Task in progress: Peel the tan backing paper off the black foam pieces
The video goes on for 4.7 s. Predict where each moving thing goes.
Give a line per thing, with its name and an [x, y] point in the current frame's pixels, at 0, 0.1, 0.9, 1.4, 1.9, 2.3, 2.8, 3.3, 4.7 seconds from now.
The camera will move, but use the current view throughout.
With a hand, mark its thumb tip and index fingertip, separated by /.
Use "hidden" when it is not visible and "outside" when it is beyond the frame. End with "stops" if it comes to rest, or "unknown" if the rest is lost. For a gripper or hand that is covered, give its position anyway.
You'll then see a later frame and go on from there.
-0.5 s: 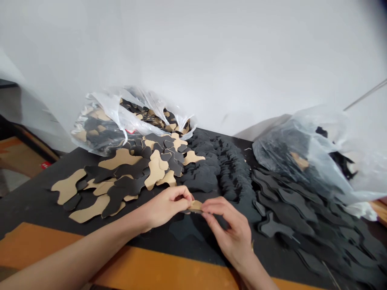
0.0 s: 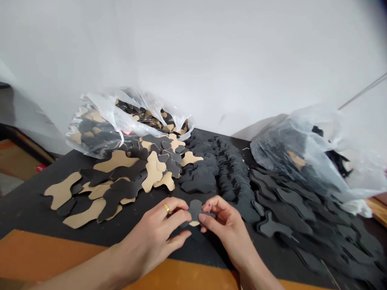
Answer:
small black foam piece: [195, 212] [193, 216] [190, 221] [190, 221] [189, 219] [189, 219] [189, 221] [190, 219] [194, 223]
tan backing paper: [194, 223] [193, 227] [190, 232] stops
left hand: [184, 227]/[191, 224] [183, 227]/[191, 225] [183, 228]/[190, 228] [181, 234]/[192, 230] [180, 228]/[188, 231] [180, 228]/[188, 230] [176, 232]/[183, 237] [178, 230]/[187, 236] [178, 228]/[191, 228]
right hand: [198, 214]/[206, 213] [196, 219]/[203, 217] [202, 236]/[194, 227] [200, 234]/[195, 226] [200, 229]/[194, 224] [200, 230]/[194, 224] [200, 230]/[194, 224] [200, 228]/[194, 224] [210, 229]/[202, 225]

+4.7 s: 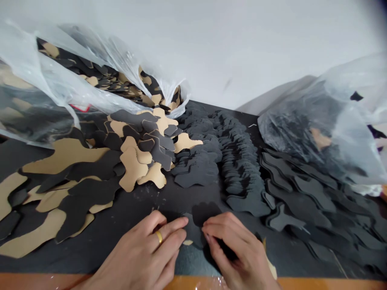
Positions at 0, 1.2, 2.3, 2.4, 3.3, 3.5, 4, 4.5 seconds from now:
small black foam piece: [192, 231] [185, 240] [190, 237] [189, 237] [182, 233] [185, 239] [240, 228] hidden
larger black base piece: [195, 239] [195, 239] [195, 239] [195, 239] [185, 234] [187, 237] [238, 228] hidden
tan backing paper: [188, 242] outside hidden hidden hidden hidden outside outside
tan backing paper: hidden hidden hidden hidden hidden hidden [125, 169] [124, 160]
left hand: [171, 241]/[188, 238] [171, 257]/[186, 230] [170, 245]/[178, 252] [170, 245]/[177, 253] [170, 242]/[184, 226] [168, 245]/[187, 233] [171, 235]/[181, 233] [143, 188]/[152, 180]
right hand: [213, 238]/[203, 235] outside [208, 259]/[199, 248] [209, 260]/[198, 248] [200, 245]/[199, 221] [203, 253]/[197, 231] [280, 243]/[275, 239] [205, 187]/[202, 180]

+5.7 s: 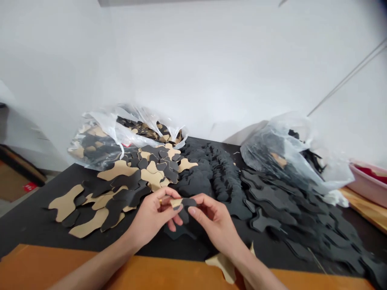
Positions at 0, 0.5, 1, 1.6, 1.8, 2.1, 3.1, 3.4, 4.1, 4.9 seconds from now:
small black foam piece: [184, 209] [189, 211] [186, 223] [179, 222] [180, 224] [186, 213] [186, 215] [185, 214] [184, 207] [185, 206]
tan backing paper: [176, 203] [176, 218] [176, 234] [183, 215] [183, 215] [187, 210] hidden hidden hidden hidden
left hand: [184, 205]/[180, 204] [185, 210]/[182, 211] [183, 215]/[181, 221] [181, 216]/[178, 219] [182, 215]/[178, 218] [175, 203]/[175, 199] [176, 229]/[185, 230] [176, 227]/[184, 229] [174, 228]/[190, 221] [174, 230]/[190, 216]
right hand: [191, 206]/[189, 205] [192, 205]/[196, 208] [187, 217]/[191, 216] [198, 222]/[183, 226] [200, 221]/[187, 230] [199, 210]/[196, 213] [188, 226]/[191, 223] [187, 235]/[187, 225] [193, 223]/[188, 222] [192, 221]/[188, 220]

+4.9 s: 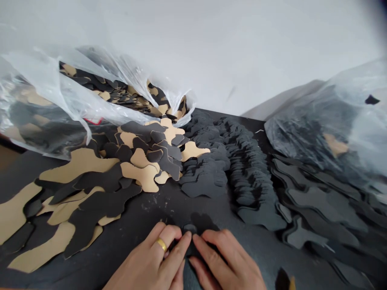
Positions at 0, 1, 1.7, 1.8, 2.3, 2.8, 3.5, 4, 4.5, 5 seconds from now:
small black foam piece: [190, 234] [188, 239] [196, 244] [197, 245] [198, 251] [191, 229] [189, 251] [190, 254] stops
tan backing paper: hidden hidden hidden hidden hidden [192, 234] outside hidden hidden hidden
left hand: [174, 255]/[198, 235] [175, 254]/[186, 259] [176, 254]/[199, 252] [177, 253]/[199, 250] [182, 250]/[196, 252] [181, 243]/[189, 231] [174, 257]/[186, 244] [162, 260]/[172, 270] [166, 259]/[170, 274] [166, 266]/[170, 279]
right hand: [202, 252]/[195, 241] [200, 255]/[193, 239] [215, 246]/[213, 247] [214, 246]/[211, 247] [215, 246]/[211, 254] [201, 245]/[192, 247] outside [219, 266]/[204, 262] [217, 271]/[203, 262] [215, 273]/[203, 267]

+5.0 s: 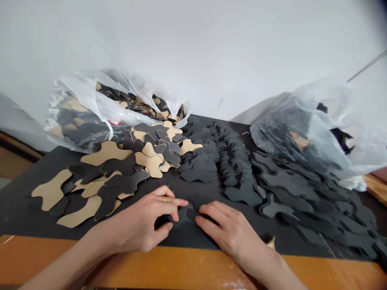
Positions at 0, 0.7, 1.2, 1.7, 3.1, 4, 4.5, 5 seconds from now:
larger black base piece: [186, 223] [186, 223] [185, 218] [186, 221] [188, 215] hidden hidden hidden
small black foam piece with tan backing: hidden [148, 159] [148, 159] [148, 159] [148, 159] [148, 159] [145, 160] [134, 164]
larger black base piece: hidden hidden hidden hidden [196, 172] [196, 172] [195, 173] [184, 236]
left hand: [171, 222]/[174, 228] [171, 218]/[168, 224] [166, 220]/[172, 210] [169, 217]/[175, 213] [175, 200]/[174, 175] [152, 175]/[156, 160] [150, 171]/[151, 162] [141, 167]/[142, 152]
right hand: [205, 224]/[197, 225] [221, 232]/[202, 222] [200, 224]/[201, 211] [201, 227]/[201, 221] [183, 205]/[182, 206] [203, 181]/[205, 173] [209, 180]/[209, 181] [193, 213]/[195, 204]

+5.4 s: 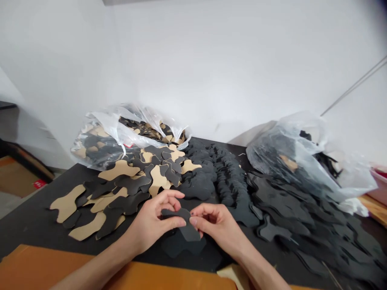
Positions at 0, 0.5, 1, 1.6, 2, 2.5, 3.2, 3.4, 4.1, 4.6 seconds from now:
small black foam piece with tan backing: [183, 222] [184, 230] [182, 239] [184, 221] [187, 218] [186, 236] [185, 230] [185, 229] stops
left hand: [183, 221]/[182, 200] [183, 219]/[180, 224] [178, 231]/[178, 234] [180, 216]/[176, 219] [175, 213]/[175, 208] [169, 253]/[182, 249] [167, 251]/[186, 247] [168, 250]/[185, 250] [168, 246]/[183, 246] [171, 246]/[185, 247]
right hand: [188, 219]/[188, 221] [188, 222]/[194, 225] [192, 226]/[190, 230] [197, 228]/[185, 231] [196, 218]/[196, 211] [188, 236]/[192, 215] [197, 245]/[191, 237] [197, 246]/[191, 238] [197, 241]/[190, 237] [196, 241]/[190, 237]

